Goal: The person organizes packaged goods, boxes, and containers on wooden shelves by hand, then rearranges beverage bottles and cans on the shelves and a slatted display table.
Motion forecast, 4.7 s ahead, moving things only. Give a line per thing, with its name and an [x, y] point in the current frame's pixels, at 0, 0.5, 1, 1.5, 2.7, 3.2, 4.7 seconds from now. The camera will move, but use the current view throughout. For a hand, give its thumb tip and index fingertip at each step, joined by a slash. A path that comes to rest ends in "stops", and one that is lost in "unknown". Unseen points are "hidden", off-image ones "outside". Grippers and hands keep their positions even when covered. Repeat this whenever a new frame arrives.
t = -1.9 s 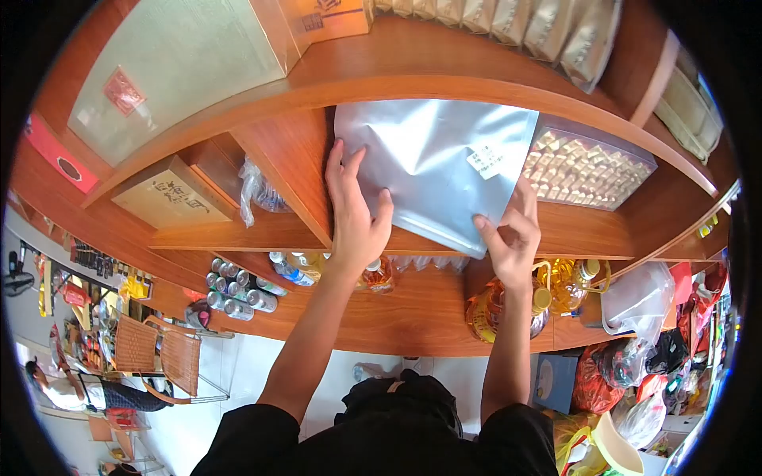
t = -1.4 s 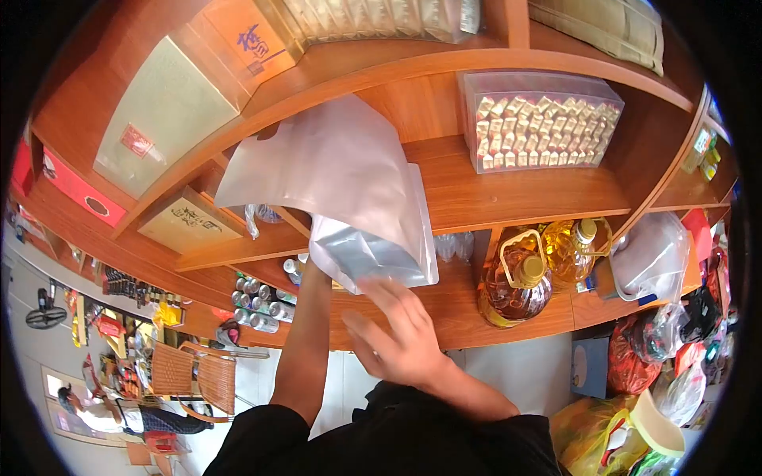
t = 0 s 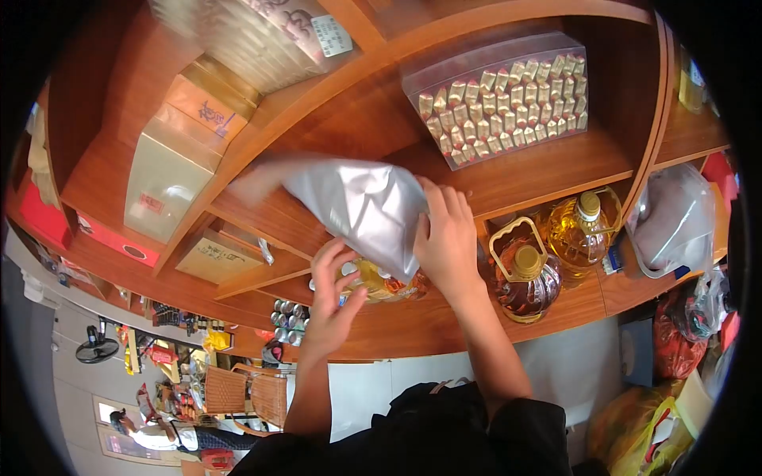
silver foil pouch: [357, 212] [342, 166] stops
left hand: [365, 288]/[342, 241] [406, 225]/[392, 188] [401, 222]/[396, 208] [397, 248]/[395, 225] outside outside unknown
right hand: [430, 212]/[421, 179] [419, 190]/[425, 163] unknown

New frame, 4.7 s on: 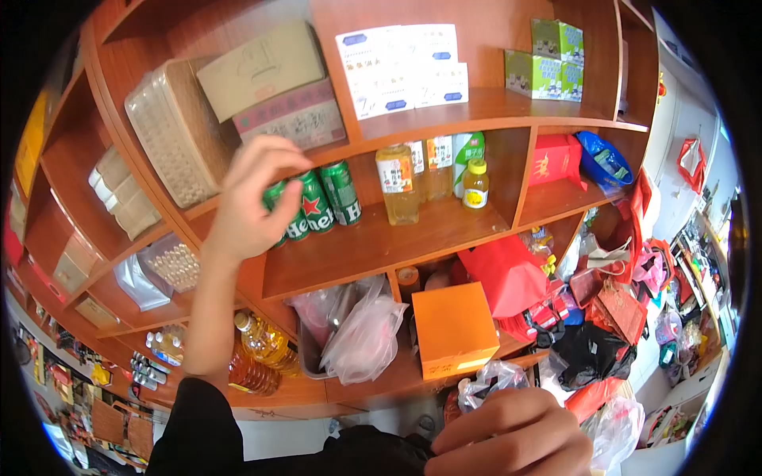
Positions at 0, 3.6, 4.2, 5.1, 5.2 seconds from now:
left hand: [294, 181]/[299, 166] [349, 180]/[359, 170] [350, 183]/[361, 169] [339, 169]/[354, 164] [338, 167]/[352, 162]

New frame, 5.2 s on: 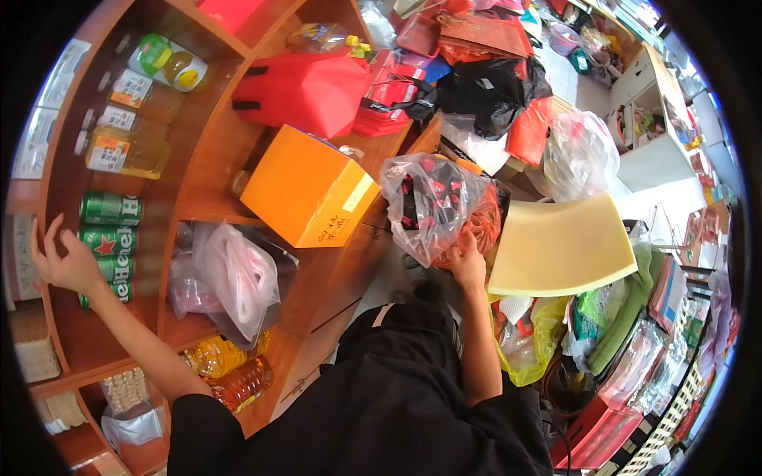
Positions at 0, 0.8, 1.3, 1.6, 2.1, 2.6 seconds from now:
left hand: [55, 229]/[55, 214] [59, 233]/[58, 219] [133, 387]/[131, 382] [188, 445]/[186, 444] [216, 453]/[211, 450] [116, 441]/[110, 456]
right hand: [454, 245]/[468, 230] [423, 263]/[429, 248] [374, 251]/[367, 233] [207, 310]/[199, 304] [112, 371]/[94, 347] [118, 379]/[92, 357]

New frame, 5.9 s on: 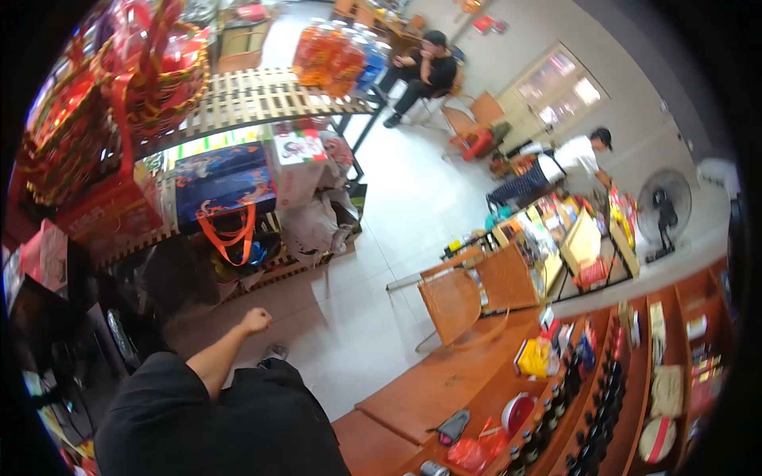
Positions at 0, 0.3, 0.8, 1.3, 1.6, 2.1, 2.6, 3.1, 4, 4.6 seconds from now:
orange iced tea bottle: [344, 68] [344, 68] [344, 68] [344, 68] [344, 68] [342, 68] [344, 72] [343, 82] [401, 246] [436, 362]
left hand: [269, 318]/[270, 320] [259, 228]/[263, 228] [334, 111]/[326, 98] [341, 99]/[323, 84] [336, 93]/[322, 76] [328, 92]/[321, 77] [333, 91]/[320, 74] [336, 91]/[325, 71] [401, 245]/[408, 228] [424, 361]/[436, 347]
right hand: outside/[533, 472] [453, 318]/[459, 301] [418, 216]/[413, 206] [419, 111]/[416, 106] [384, 43]/[379, 39] [349, 36]/[344, 37] [352, 41]/[347, 42] [342, 61]/[338, 61] [435, 204]/[434, 200] [466, 385]/[469, 384]

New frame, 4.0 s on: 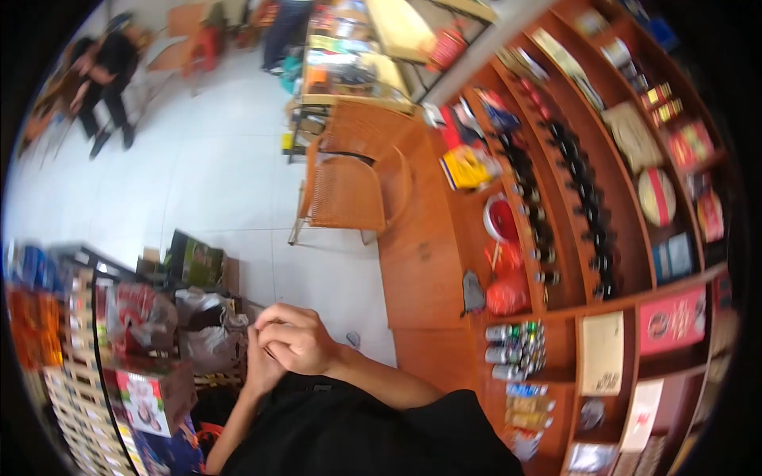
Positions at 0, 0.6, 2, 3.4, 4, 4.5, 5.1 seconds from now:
orange iced tea bottle: [299, 351] [428, 331] [456, 405] [524, 398] [524, 398] hidden hidden
left hand: [295, 345]/[273, 321] [423, 349]/[414, 324] [453, 410]/[453, 400] [454, 369]/[449, 366] [325, 360]/[325, 355] [131, 426]/[127, 421] [88, 389]/[85, 386]
right hand: [274, 331]/[268, 339] [471, 324]/[471, 319] [462, 408]/[477, 401] [514, 403]/[526, 404] [450, 360]/[456, 343] [266, 451]/[232, 449] unknown

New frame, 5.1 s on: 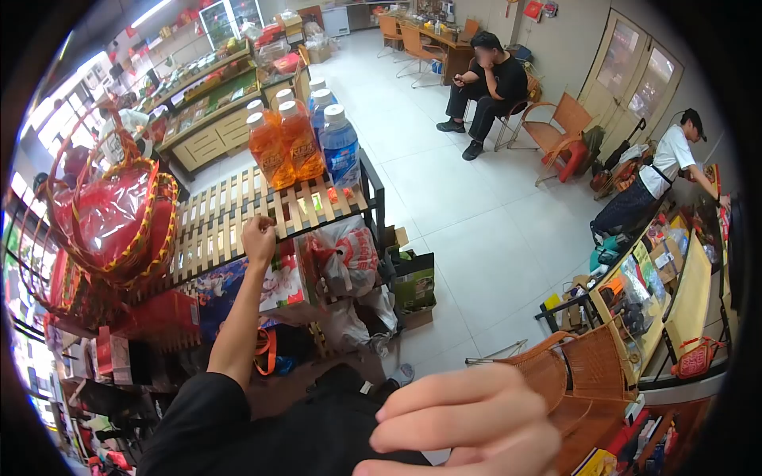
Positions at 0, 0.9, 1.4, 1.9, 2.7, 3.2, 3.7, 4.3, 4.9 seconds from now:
orange iced tea bottle: [270, 152] [265, 150] [252, 162] [266, 225] [453, 383] [417, 432] [376, 452] outside outside
left hand: [268, 226]/[269, 222] [278, 172]/[257, 153] [262, 183]/[249, 153] [267, 237]/[250, 202] [416, 421]/[412, 375] [370, 443]/[381, 409] [356, 423]/[362, 425] outside outside

